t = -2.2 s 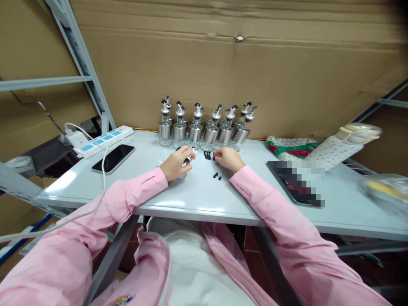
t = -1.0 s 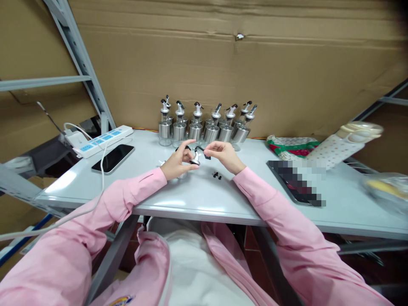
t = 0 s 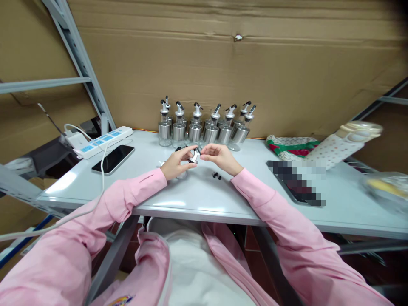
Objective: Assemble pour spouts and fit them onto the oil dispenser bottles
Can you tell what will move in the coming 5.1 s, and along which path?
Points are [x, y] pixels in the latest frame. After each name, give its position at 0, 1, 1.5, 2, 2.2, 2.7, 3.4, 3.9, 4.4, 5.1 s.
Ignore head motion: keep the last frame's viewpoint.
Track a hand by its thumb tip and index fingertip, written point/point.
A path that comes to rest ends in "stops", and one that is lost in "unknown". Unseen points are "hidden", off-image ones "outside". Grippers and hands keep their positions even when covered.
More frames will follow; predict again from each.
silver pour spout with black stopper: [194, 157] [197, 159] [199, 161] [199, 160] [199, 161] [195, 160] [195, 162] [196, 163] [199, 168] [196, 164]
black spout lever cap: [198, 151] [201, 152] [204, 155] [203, 154] [203, 155] [203, 156] [202, 157] [203, 157] [222, 167] [236, 202]
left hand: [195, 166]/[198, 148] [197, 166]/[202, 148] [198, 169]/[204, 150] [198, 168]/[204, 149] [197, 168]/[203, 150] [191, 166]/[202, 151] [193, 168]/[201, 152] [193, 170]/[202, 153] [197, 164]/[203, 162] [197, 161]/[197, 162]
right hand: [200, 159]/[202, 154] [205, 156]/[203, 154] [207, 160]/[200, 160] [207, 159]/[200, 158] [207, 159]/[199, 158] [207, 161]/[198, 159] [205, 164]/[196, 160] [206, 165]/[197, 162] [203, 169]/[200, 164] [219, 184]/[218, 181]

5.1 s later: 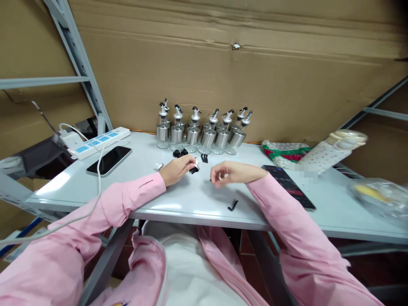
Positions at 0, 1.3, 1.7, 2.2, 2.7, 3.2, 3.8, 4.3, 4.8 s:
black spout lever cap: [233, 205] [196, 162] [196, 160] [193, 161] [194, 163] [193, 165] stops
left hand: [194, 164]/[194, 165] [192, 167]/[192, 162] [190, 165]/[191, 159] [190, 167]/[190, 159] [194, 173]/[193, 158] [196, 177]/[192, 159] stops
right hand: [216, 187]/[215, 183] [196, 159]/[196, 156] [195, 158]/[194, 156] [196, 164]/[192, 157] [194, 167]/[191, 159] [194, 168]/[190, 161] [193, 168]/[192, 163] stops

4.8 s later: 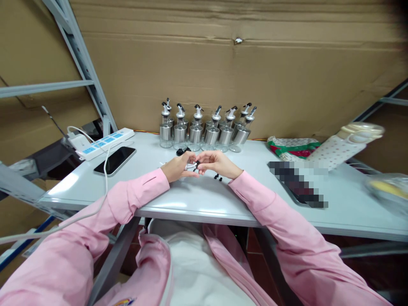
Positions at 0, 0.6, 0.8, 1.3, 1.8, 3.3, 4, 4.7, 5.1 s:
left hand: [198, 177]/[194, 160] [199, 178]/[189, 166] [199, 179]/[189, 167] [199, 179]/[190, 169] [194, 168]/[193, 163] [197, 172]/[188, 169] stops

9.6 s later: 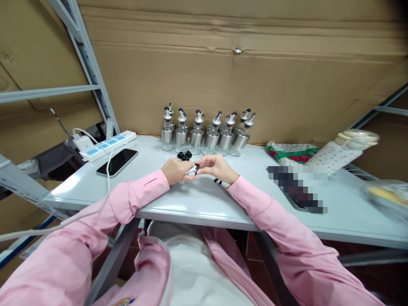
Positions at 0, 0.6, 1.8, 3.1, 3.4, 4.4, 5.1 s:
silver pour spout with black stopper: [191, 171] [190, 170] [192, 171] [191, 171] [190, 171] [193, 158] [194, 158]
left hand: [199, 178]/[188, 170] [198, 179]/[188, 170] [198, 179]/[191, 171] [199, 182]/[189, 170] [199, 180]/[190, 170] [195, 166]/[191, 153] [194, 162]/[191, 154]
right hand: [197, 175]/[196, 166] [198, 174]/[196, 165] [201, 176]/[197, 167] [198, 173]/[196, 166] [197, 173]/[195, 164] [201, 167]/[203, 159] [201, 170]/[202, 159]

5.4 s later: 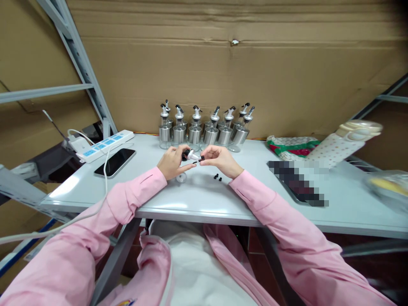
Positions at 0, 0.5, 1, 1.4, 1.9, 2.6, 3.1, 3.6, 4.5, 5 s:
silver pour spout with black stopper: [193, 156] [192, 156] [193, 156] [190, 159] [190, 160] [188, 156] [184, 146] [208, 133] [206, 144] [206, 147]
black spout lever cap: [199, 160] [199, 159] [199, 160] [196, 159] [196, 160] [194, 156] [184, 144] [203, 122] [209, 135] [208, 139]
steel-sleeved glass oil bottle: hidden hidden hidden hidden hidden [228, 109] [223, 140] [205, 172] [200, 177] [200, 179]
left hand: [195, 166]/[189, 151] [194, 163]/[190, 153] [194, 165]/[192, 151] [195, 163]/[194, 158] [194, 163]/[193, 160] [192, 161]/[192, 157] [192, 147]/[189, 144] [208, 124]/[212, 126] [212, 152]/[212, 147] [209, 153]/[212, 146]
right hand: [200, 165]/[203, 157] [200, 167]/[203, 157] [200, 167]/[205, 158] [204, 149]/[204, 148] [228, 101]/[228, 106] [232, 86]/[236, 84] [244, 97]/[238, 94] [208, 150]/[216, 134] [201, 166]/[210, 145] [201, 167]/[209, 148]

